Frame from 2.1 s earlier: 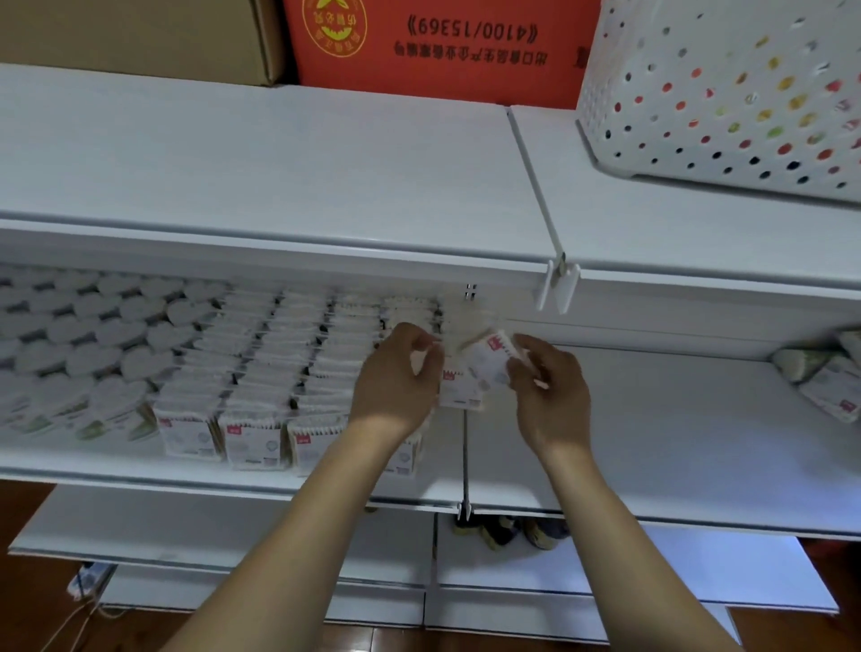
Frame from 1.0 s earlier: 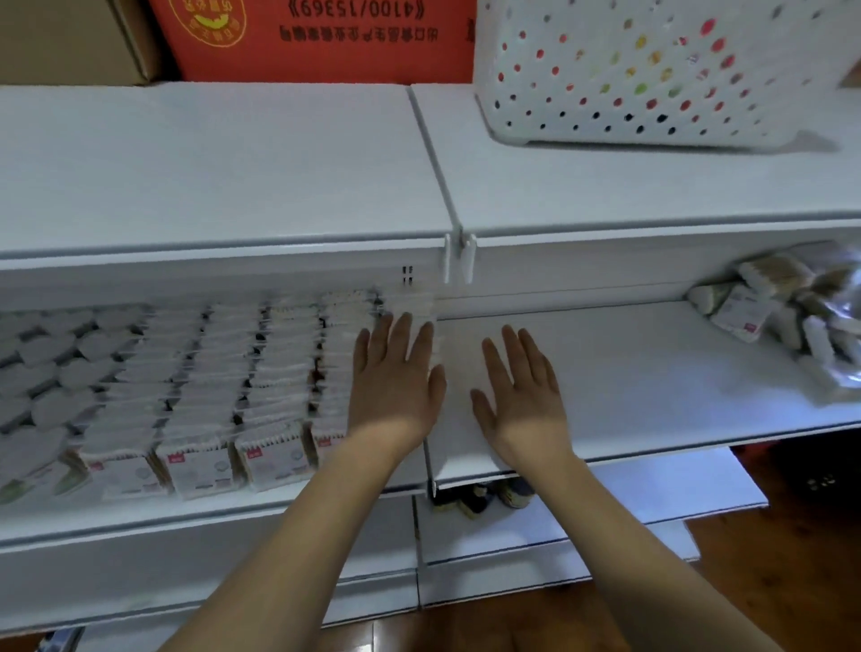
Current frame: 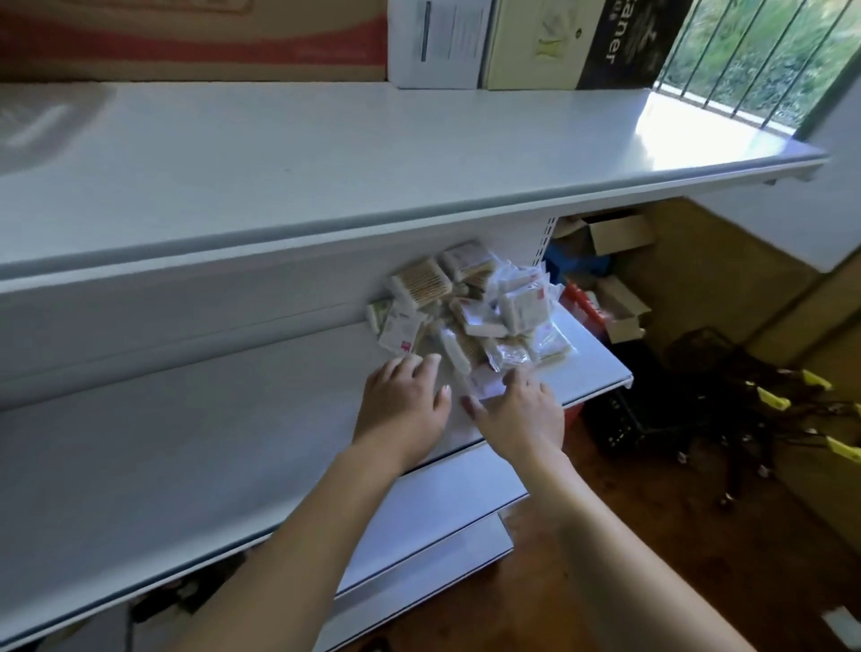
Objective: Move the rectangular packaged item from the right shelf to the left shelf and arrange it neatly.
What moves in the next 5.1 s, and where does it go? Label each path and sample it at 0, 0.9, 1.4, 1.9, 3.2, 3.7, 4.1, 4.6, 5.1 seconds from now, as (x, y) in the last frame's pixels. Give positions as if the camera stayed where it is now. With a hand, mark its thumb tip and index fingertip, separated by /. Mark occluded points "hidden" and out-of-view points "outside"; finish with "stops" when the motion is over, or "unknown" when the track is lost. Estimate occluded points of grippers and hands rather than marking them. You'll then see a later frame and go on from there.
cotton swab packet: hidden hidden hidden (518, 287) (342, 386) outside outside outside outside
cotton swab packet: (526, 307) (524, 308) (506, 326) (469, 333) hidden hidden hidden hidden hidden
cotton swab packet: (487, 380) (465, 364) (466, 333) (421, 330) (288, 414) outside outside outside outside
left hand: (444, 383)/(434, 357) (464, 366)/(463, 378) (513, 307)/(482, 314) (455, 316)/(428, 312) (305, 392)/(264, 402) outside outside outside outside
right hand: (466, 391)/(506, 382) (510, 312)/(541, 298) (523, 348)/(513, 320) (516, 304)/(530, 280) (364, 401)/(366, 377) outside outside outside outside

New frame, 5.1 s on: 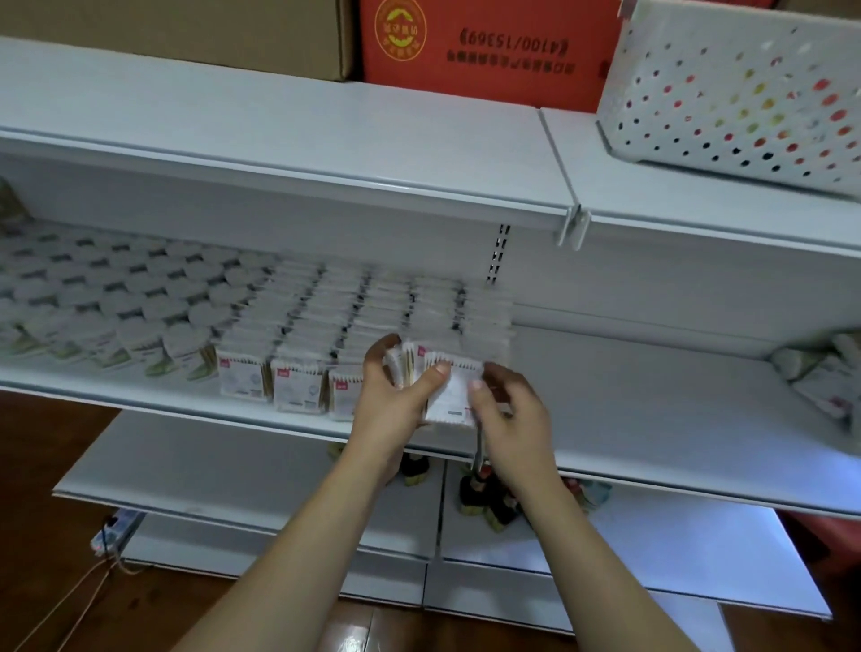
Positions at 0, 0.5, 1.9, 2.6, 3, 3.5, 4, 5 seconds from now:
cotton swab packet: (451, 390) (512, 387) hidden hidden hidden hidden hidden hidden
cotton swab packet: hidden (432, 359) (484, 406) hidden hidden (481, 418) (481, 418) hidden
cotton swab packet: (397, 366) (391, 350) (432, 357) (473, 377) (561, 347) (529, 319) (531, 317) (539, 318)
left hand: (442, 359)/(400, 331) (408, 336)/(393, 327) (409, 335)/(419, 336) (441, 349)/(459, 357) (517, 367)/(497, 331) (533, 349)/(499, 317) (529, 344)/(502, 306) outside
right hand: (476, 379)/(480, 366) (517, 387)/(530, 352) (495, 405)/(497, 378) (505, 387)/(514, 361) (584, 353)/(585, 330) (547, 324)/(538, 306) (548, 334)/(552, 304) outside

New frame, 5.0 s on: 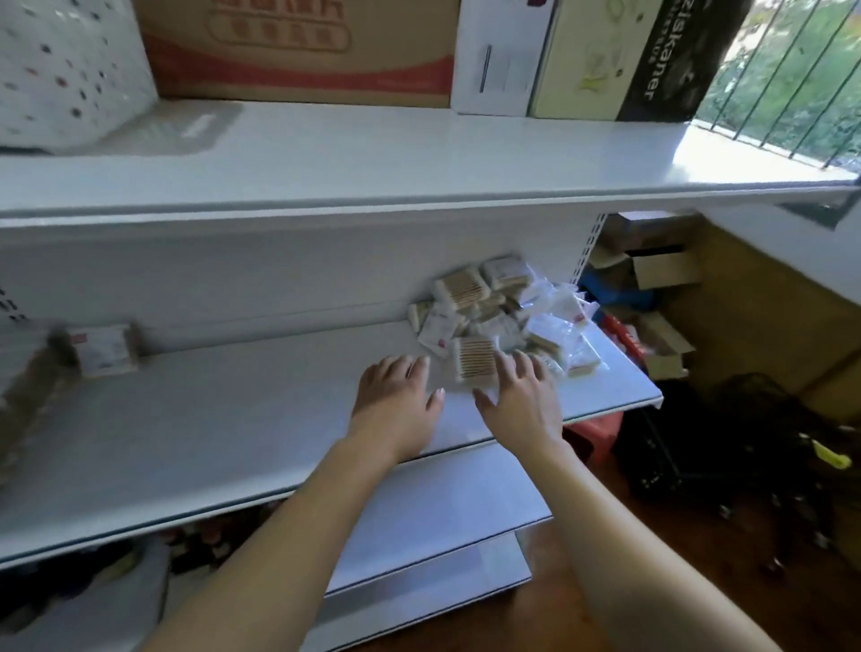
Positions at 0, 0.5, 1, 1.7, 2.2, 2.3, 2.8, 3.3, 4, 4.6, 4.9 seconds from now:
cotton swab packet: (460, 288) (460, 288) (460, 288) (460, 288) (460, 288) (460, 288) (460, 288) (426, 312) (308, 377) (136, 351) (100, 356)
cotton swab packet: (506, 272) (506, 272) (506, 272) (506, 272) (517, 267) (504, 283) (444, 328) (401, 345) (216, 371) outside outside
cotton swab packet: (549, 331) (549, 331) (543, 327) (518, 326) (490, 334) (492, 333) hidden hidden hidden hidden hidden
cotton swab packet: (475, 359) (476, 350) (491, 351) (489, 323) (456, 326) (454, 322) (404, 325) (360, 337) (244, 403) hidden hidden
left hand: (439, 385)/(423, 351) (467, 355)/(445, 351) (490, 342)/(482, 360) (522, 309)/(490, 325) (482, 314)/(467, 321) (481, 306)/(468, 316) (445, 317)/(431, 324) (396, 329)/(376, 332) (279, 383)/(257, 385) outside outside
right hand: (480, 392)/(503, 356) (488, 371)/(498, 354) (540, 344)/(557, 336) (539, 292)/(544, 272) (529, 279)/(528, 263) (520, 298)/(518, 279) (469, 311)/(472, 274) (452, 319)/(441, 312) (330, 372)/(313, 357) (158, 348)/(143, 322) (120, 354)/(108, 333)

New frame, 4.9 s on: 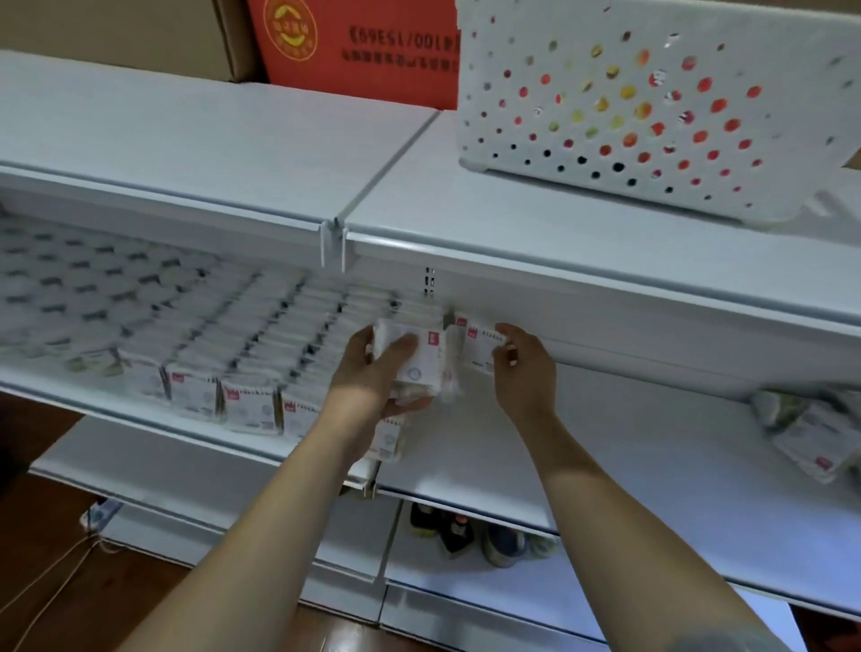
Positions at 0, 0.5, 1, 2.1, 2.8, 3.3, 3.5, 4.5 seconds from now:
cotton swab packet: (416, 355) (420, 338) (463, 362) (462, 350) hidden hidden hidden hidden
cotton swab packet: hidden hidden (416, 356) (413, 344) (480, 348) (459, 362) (461, 366) hidden
cotton swab packet: hidden hidden hidden hidden (432, 326) (399, 343) (394, 346) (479, 348)
left hand: (414, 339)/(394, 329) (415, 323)/(408, 318) (426, 334)/(422, 329) (406, 332)/(408, 330) (452, 328)/(451, 330) (384, 317)/(391, 325) (381, 320)/(388, 329) (462, 349)/(453, 315)
right hand: (500, 350)/(495, 328) (488, 345)/(494, 322) (477, 370)/(479, 368) (475, 334)/(476, 329) (491, 357)/(508, 354) (478, 362)/(472, 348) (478, 365)/(474, 349) (498, 362)/(521, 344)

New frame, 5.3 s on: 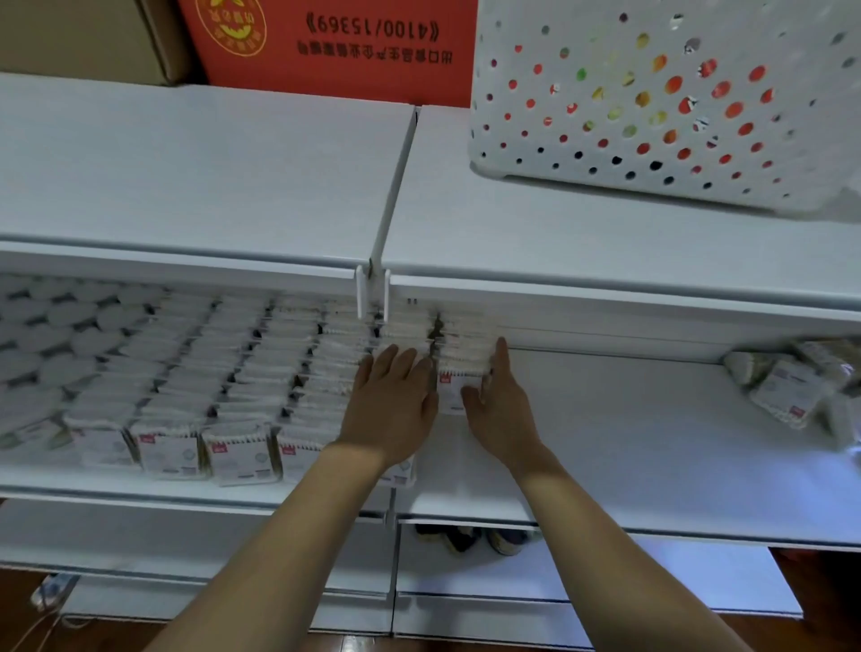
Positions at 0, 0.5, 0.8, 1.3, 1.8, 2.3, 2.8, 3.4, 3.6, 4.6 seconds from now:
cotton swab packet: hidden hidden hidden hidden hidden outside outside outside outside (841, 442)
cotton swab packet: hidden outside outside outside outside outside (839, 415) hidden hidden hidden
left hand: (433, 385)/(425, 359) (472, 384)/(460, 342) (624, 409)/(603, 362) outside/(832, 422) outside outside outside outside outside/(856, 412) outside/(798, 421)
right hand: (469, 388)/(500, 340) (514, 388)/(543, 346) (680, 436)/(707, 399) outside outside outside outside outside outside outside

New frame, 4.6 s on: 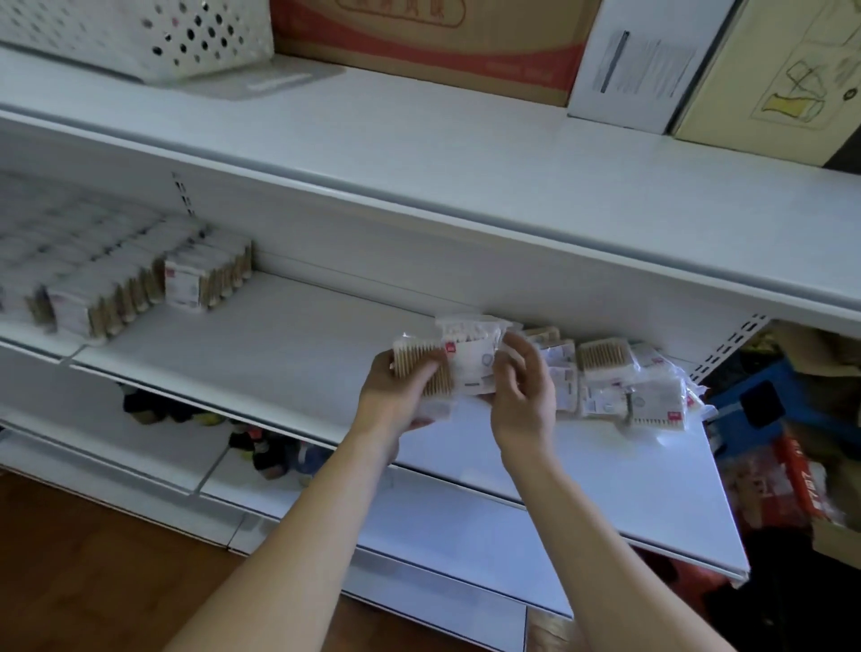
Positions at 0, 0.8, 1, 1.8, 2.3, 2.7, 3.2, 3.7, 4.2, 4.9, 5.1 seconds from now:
cotton swab packet: (474, 356) (193, 318) (200, 296) (174, 291) (128, 280) (79, 270) hidden hidden hidden hidden hidden
cotton swab packet: (422, 368) (150, 312) (105, 274) (37, 235) (64, 225) (94, 225) (90, 252) (154, 301) (158, 301) (106, 296) (89, 294)
cotton swab packet: hidden (165, 350) (126, 312) (49, 277) (78, 267) (100, 259) (84, 247) (68, 254) (76, 257) (94, 272) (115, 268)
cotton swab packet: hidden hidden hidden hidden hidden hidden hidden hidden hidden (124, 241) (98, 246)
left hand: (444, 351)/(423, 355) (157, 311)/(155, 294) (113, 272)/(103, 255) (43, 239)/(61, 228) (65, 220)/(93, 218) (89, 235)/(106, 230) (85, 236)/(102, 227) (50, 225)/(71, 223) (66, 235)/(80, 232) (76, 236)/(91, 238) (51, 231)/(63, 224)
right hand: (503, 355)/(500, 336) (214, 316)/(201, 280) (223, 298)/(210, 270) (185, 295)/(193, 278) (69, 239)/(75, 235) (127, 245)/(103, 216) (112, 252)/(119, 226) (167, 302)/(173, 287) (168, 302)/(181, 284) (87, 283)/(121, 246) (118, 281)/(126, 235)

